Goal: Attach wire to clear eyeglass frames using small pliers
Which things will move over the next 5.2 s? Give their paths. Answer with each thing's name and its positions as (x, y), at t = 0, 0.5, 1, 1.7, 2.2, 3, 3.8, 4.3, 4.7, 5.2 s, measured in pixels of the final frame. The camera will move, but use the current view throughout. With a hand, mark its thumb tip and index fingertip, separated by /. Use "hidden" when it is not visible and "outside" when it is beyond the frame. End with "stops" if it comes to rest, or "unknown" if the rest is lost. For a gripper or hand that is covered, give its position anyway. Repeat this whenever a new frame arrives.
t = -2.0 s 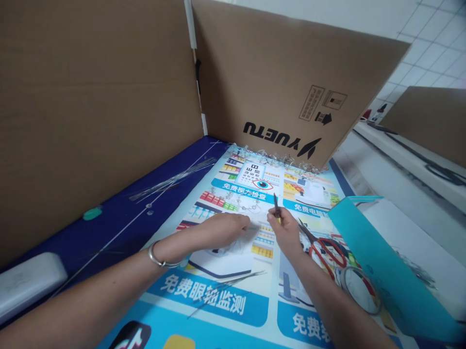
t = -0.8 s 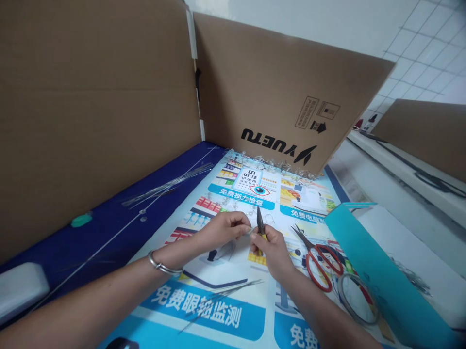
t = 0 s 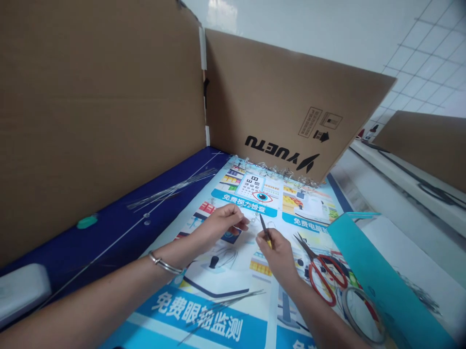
small yellow-handled pliers: (266, 233) (259, 234) (259, 235) (258, 236) (257, 235) (257, 236) (260, 243) (258, 236) stops
thin bent wire frame piece: (249, 224) (241, 224) (240, 226) (240, 226) (239, 226) (240, 226) (243, 230) (244, 223) stops
right hand: (261, 238)/(260, 238) (265, 237)/(264, 229) (266, 238)/(263, 230) (267, 238)/(262, 230) (266, 237)/(262, 231) (261, 240)/(262, 237) (258, 250)/(261, 252) (259, 242)/(260, 237) stops

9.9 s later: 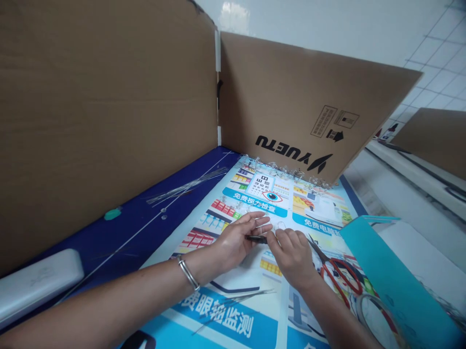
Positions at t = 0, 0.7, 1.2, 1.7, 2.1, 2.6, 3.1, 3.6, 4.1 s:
small yellow-handled pliers: (261, 239) (261, 239) (261, 240) (262, 240) (266, 242) (267, 245) (268, 246) (264, 246) (274, 232)
thin bent wire frame piece: (256, 228) (255, 229) (255, 230) (257, 230) (260, 232) (260, 234) (262, 237) (256, 230) (271, 233)
left hand: (258, 219)/(263, 213) (259, 220)/(264, 215) (260, 221)/(265, 215) (261, 220)/(268, 216) (262, 220)/(271, 217) (262, 223)/(273, 222) (264, 226)/(277, 225) (259, 217)/(268, 213) (269, 225)/(278, 220)
right hand: (275, 241)/(268, 235) (274, 242)/(268, 234) (273, 242)/(268, 233) (273, 242)/(268, 235) (268, 247)/(265, 242) (265, 253)/(268, 259) (266, 258)/(266, 262) (263, 253)/(264, 254) (269, 238)/(268, 242)

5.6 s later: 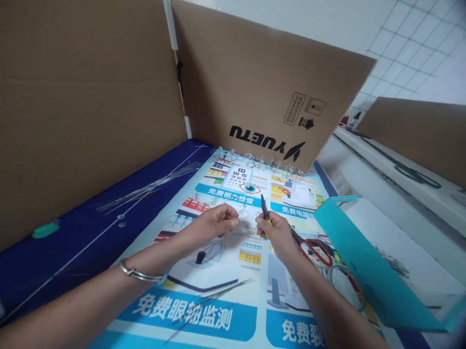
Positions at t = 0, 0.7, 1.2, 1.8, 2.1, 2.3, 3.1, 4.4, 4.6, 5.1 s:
small yellow-handled pliers: (266, 212) (276, 209) (262, 217) (252, 225) (247, 228) (241, 234) (246, 230) (250, 224) (248, 226) (245, 227)
thin bent wire frame piece: hidden hidden hidden (230, 238) (235, 234) (233, 238) (234, 238) (227, 219) stops
left hand: (238, 222)/(238, 221) (218, 238)/(216, 239) (217, 239)/(217, 241) (225, 237)/(227, 244) (228, 234)/(233, 239) (229, 235)/(234, 239) (227, 248)/(234, 243) (226, 208)/(222, 212) stops
right hand: (259, 220)/(259, 222) (272, 213)/(272, 209) (260, 221)/(258, 213) (251, 230)/(248, 222) (243, 234)/(242, 234) (238, 241)/(241, 240) (242, 238)/(246, 241) (251, 229)/(251, 224) (252, 229)/(252, 221) (253, 230)/(250, 221)

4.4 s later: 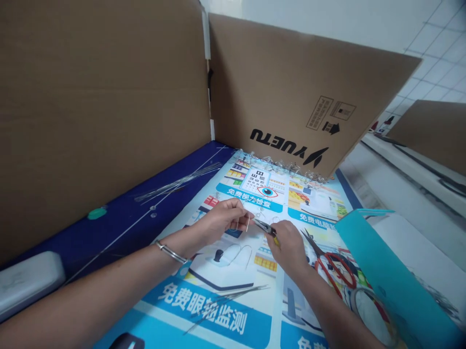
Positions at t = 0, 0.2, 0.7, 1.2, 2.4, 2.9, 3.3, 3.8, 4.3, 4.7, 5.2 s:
small yellow-handled pliers: (269, 229) (267, 231) (264, 231) (263, 233) (262, 235) (264, 240) (263, 234) (260, 234) (257, 236) stops
thin bent wire frame piece: (248, 222) (248, 221) (247, 222) (246, 223) (247, 224) (247, 225) (247, 222) (245, 227) (244, 231) stops
left hand: (248, 211)/(243, 214) (246, 209)/(240, 212) (247, 210)/(240, 213) (249, 213)/(241, 214) (249, 213)/(247, 218) (252, 218)/(248, 221) (250, 214)/(247, 218) (252, 213)/(246, 220) (252, 218)/(248, 224) (250, 220)/(247, 225) (252, 223)/(248, 227)
right hand: (270, 234)/(270, 230) (271, 235)/(271, 227) (272, 236)/(270, 226) (273, 235)/(268, 227) (267, 240)/(268, 238) (264, 246)/(265, 250) (266, 239)/(266, 236) (272, 236)/(266, 227) (271, 238)/(263, 229) stops

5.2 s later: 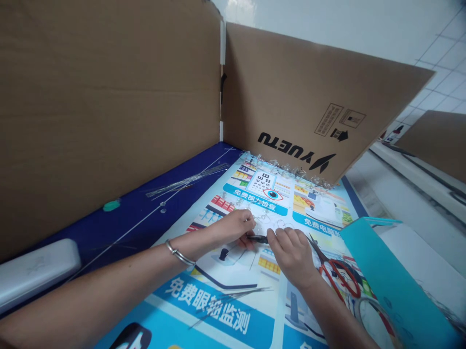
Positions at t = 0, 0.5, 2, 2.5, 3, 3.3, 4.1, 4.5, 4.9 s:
small yellow-handled pliers: (262, 238) (261, 240) (261, 241) (261, 240) (264, 238) (265, 242) (262, 243) (303, 221) (316, 222)
thin bent wire frame piece: (251, 234) (251, 236) (252, 237) (251, 236) (254, 233) (255, 234) (253, 232) (264, 225) (267, 236)
left hand: (259, 224)/(255, 228) (261, 224)/(256, 229) (260, 226)/(254, 231) (259, 224)/(255, 228) (260, 222)/(258, 227) (258, 225)/(259, 232) (257, 220)/(256, 226) (260, 224)/(258, 229) (268, 236)/(270, 231)
right hand: (276, 240)/(268, 232) (274, 242)/(267, 233) (274, 242)/(267, 234) (273, 241)/(268, 234) (273, 243)/(270, 241) (269, 247)/(270, 246) (267, 247)/(269, 245) (297, 226)/(293, 226) (310, 223)/(304, 224)

